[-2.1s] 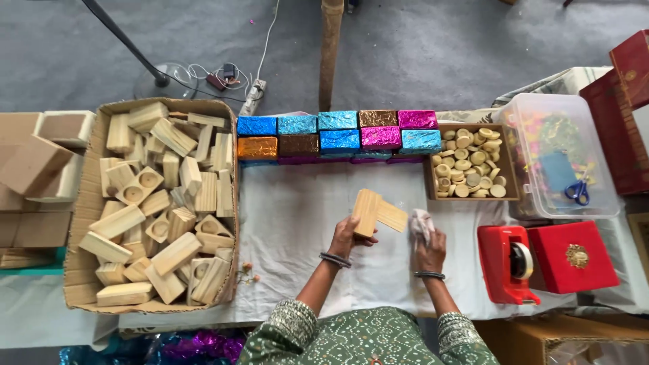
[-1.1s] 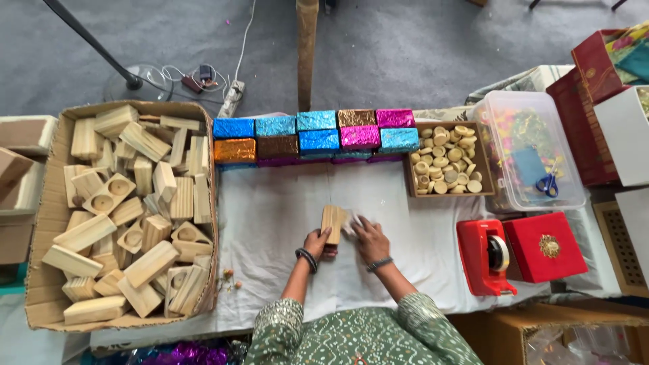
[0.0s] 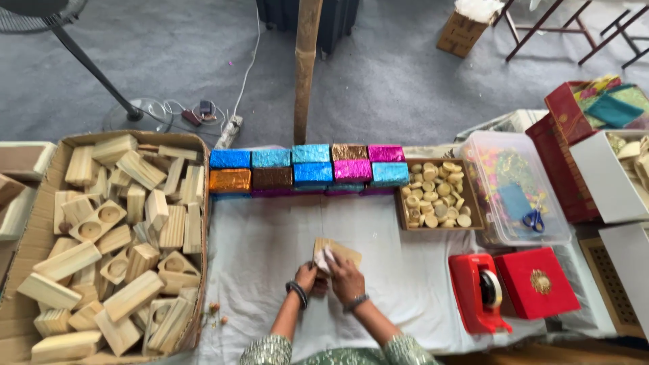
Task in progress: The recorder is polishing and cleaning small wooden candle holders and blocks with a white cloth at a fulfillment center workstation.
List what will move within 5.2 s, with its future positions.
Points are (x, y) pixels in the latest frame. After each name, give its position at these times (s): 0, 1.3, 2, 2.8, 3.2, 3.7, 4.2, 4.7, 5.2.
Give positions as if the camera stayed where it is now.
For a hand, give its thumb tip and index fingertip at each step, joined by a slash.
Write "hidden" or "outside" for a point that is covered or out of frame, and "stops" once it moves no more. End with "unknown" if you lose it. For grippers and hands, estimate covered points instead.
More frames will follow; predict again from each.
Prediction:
wooden two-well holder with swivel lid: (335, 253) (327, 259) (330, 253) (335, 247) (337, 252) (347, 253) (347, 246) (342, 242) (332, 247)
white polishing cloth: (324, 259) (347, 242) (348, 239) (357, 231) (347, 238) (362, 238) (331, 262) (326, 262) (340, 253)
left hand: (319, 256)/(321, 259) (319, 258)/(326, 259) (325, 271)/(311, 245) (331, 265)/(320, 244) (332, 258)/(331, 251) (345, 265)/(339, 250) (336, 274)/(333, 260) (332, 269)/(327, 261) (319, 261)/(326, 271)
right hand: (335, 272)/(325, 252) (346, 253)/(346, 240) (353, 251)/(351, 235) (362, 247)/(360, 231) (351, 251)/(348, 234) (366, 251)/(365, 236) (343, 275)/(334, 260) (337, 276)/(327, 258) (348, 269)/(341, 250)

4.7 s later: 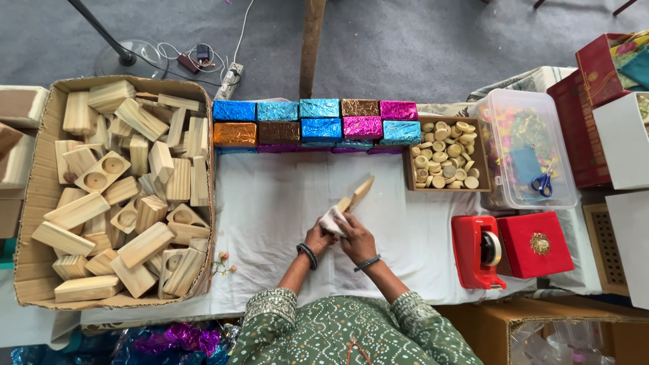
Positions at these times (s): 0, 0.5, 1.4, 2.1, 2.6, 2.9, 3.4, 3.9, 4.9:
wooden two-well holder with swivel lid: (348, 203) (337, 208) (342, 217) (356, 210) (339, 212) (341, 217) (350, 219) (346, 214) (331, 222)
white polishing cloth: (333, 221) (346, 214) (359, 223) (371, 227) (371, 229) (359, 224) (362, 235) (360, 224) (344, 212)
left hand: (337, 229)/(331, 220) (324, 220)/(330, 230) (328, 229)/(331, 243) (347, 221)/(352, 232) (346, 234)/(345, 204) (338, 236)/(353, 198) (353, 239)/(342, 199) (344, 235)/(343, 200) (329, 237)/(322, 210)
right hand: (343, 235)/(334, 217) (353, 229)/(347, 210) (360, 213)/(360, 203) (373, 230)/(380, 215) (373, 236)/(377, 221) (364, 227)/(365, 212) (359, 242)/(370, 228) (360, 234)/(361, 220) (354, 222)/(349, 208)

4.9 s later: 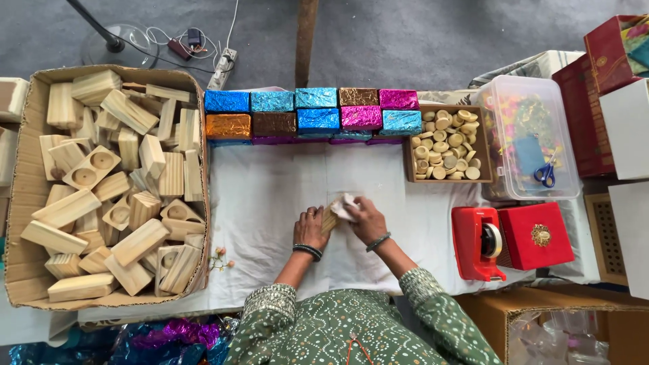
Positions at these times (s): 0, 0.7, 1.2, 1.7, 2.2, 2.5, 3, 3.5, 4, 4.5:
wooden two-well holder with swivel lid: (331, 217) (331, 215) (329, 225) (330, 223) (341, 208) (329, 206) (324, 204) (325, 211) (319, 207) (319, 207)
white polishing cloth: (344, 207) (343, 207) (338, 211) (343, 215) (400, 240) (402, 245) (378, 224) (373, 224) (409, 226) (411, 228)
left hand: (328, 232)/(321, 205) (329, 232)/(322, 202) (321, 213)/(323, 206) (323, 217)/(324, 209) (325, 219)/(324, 209) (317, 224)/(313, 212) (315, 228)/(311, 217) (294, 227)/(292, 218) (316, 238)/(308, 231) (327, 248)/(323, 243)
right hand: (354, 217)/(348, 203) (340, 210)/(341, 204) (336, 224)/(335, 208) (347, 232)/(344, 213) (406, 244)/(404, 234) (408, 247)/(408, 236) (375, 216)/(376, 195) (364, 217)/(362, 192) (418, 221)/(423, 207) (468, 161)/(467, 153)

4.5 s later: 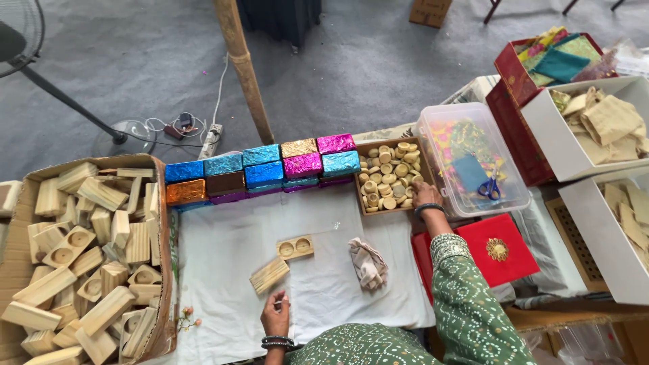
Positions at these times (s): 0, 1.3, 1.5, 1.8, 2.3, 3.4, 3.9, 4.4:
white polishing cloth: (368, 264) (358, 264) (334, 255) (324, 262) (331, 278) (319, 263) (334, 274) (330, 277)
left hand: (285, 295)/(282, 291) (317, 274)/(309, 260) (313, 274)/(311, 262) (313, 272)/(315, 264) (313, 264)/(320, 260) (310, 257)/(318, 250) stops
right hand: (414, 189)/(413, 182) (351, 265)/(349, 247) (333, 264)/(327, 249) (315, 264)/(313, 251) (324, 270)/(323, 261) (319, 274)/(314, 257) (325, 261)/(320, 256) (325, 268)/(319, 257)

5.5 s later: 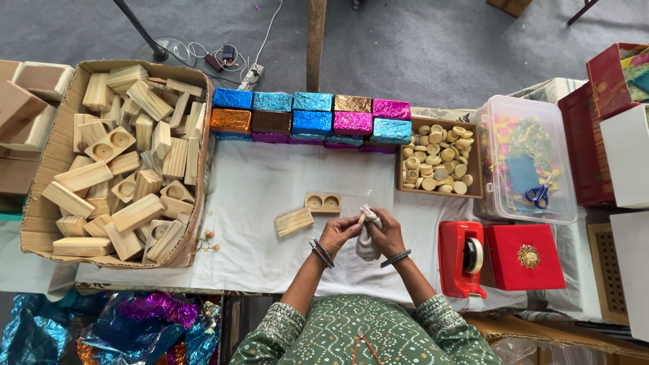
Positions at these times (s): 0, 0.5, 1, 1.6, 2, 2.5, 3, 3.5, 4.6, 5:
white polishing cloth: (368, 233) (366, 231) (364, 224) (366, 222) (363, 220) (376, 226) (362, 223) (364, 234) (368, 230) (358, 228)
small round wooden cap: (362, 218) (359, 221) (356, 221) (357, 216) (356, 213) (352, 207) (355, 212) (352, 213) (346, 217) (348, 218)
left hand: (359, 223)/(364, 217) (355, 220)/(361, 220) (355, 219)/(361, 223) (355, 221)/(360, 210) (355, 221)/(358, 207) (349, 215)/(348, 201) (352, 215)/(351, 210) (344, 212)/(352, 203) (340, 211)/(349, 216) (349, 219)/(355, 220)
right hand: (368, 222)/(367, 208) (367, 223)/(366, 208) (364, 224)/(365, 208) (367, 229)/(364, 211) (365, 233)/(359, 215) (380, 217)/(378, 207) (364, 215)/(365, 203) (364, 232)/(361, 215) (368, 227)/(364, 215) (355, 226)/(353, 210)

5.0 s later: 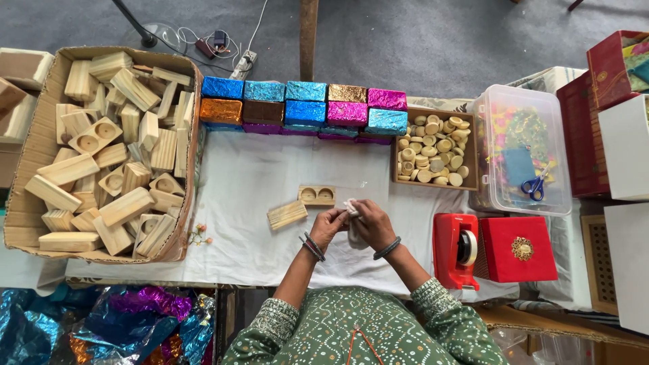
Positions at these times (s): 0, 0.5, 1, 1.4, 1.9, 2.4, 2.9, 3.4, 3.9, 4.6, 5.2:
white polishing cloth: (355, 223) (361, 223) (364, 221) (364, 221) (361, 222) (365, 220) (364, 222) (356, 237) (361, 225) (362, 221) (347, 217)
small round wooden cap: (345, 212) (357, 212) (360, 214) (360, 216) (362, 214) (363, 212) (350, 210) (359, 202) (360, 209) (353, 210) (342, 210)
left hand: (345, 212)/(352, 213) (353, 215)/(360, 208) (354, 216)/(360, 211) (357, 213)/(362, 212) (357, 215)/(362, 218) (361, 216)/(365, 207) (347, 209)/(352, 202) (361, 210)/(361, 194) (358, 216)/(360, 202) (346, 209)/(352, 204) (348, 212)/(350, 207)
right hand: (352, 220)/(350, 204) (362, 215)/(362, 200) (365, 217)/(364, 202) (363, 216)/(365, 203) (361, 221)/(361, 207) (364, 214)/(368, 202) (367, 216)/(368, 204) (358, 235)/(354, 218) (365, 228)/(363, 212) (367, 215)/(367, 201) (347, 222)/(349, 206)

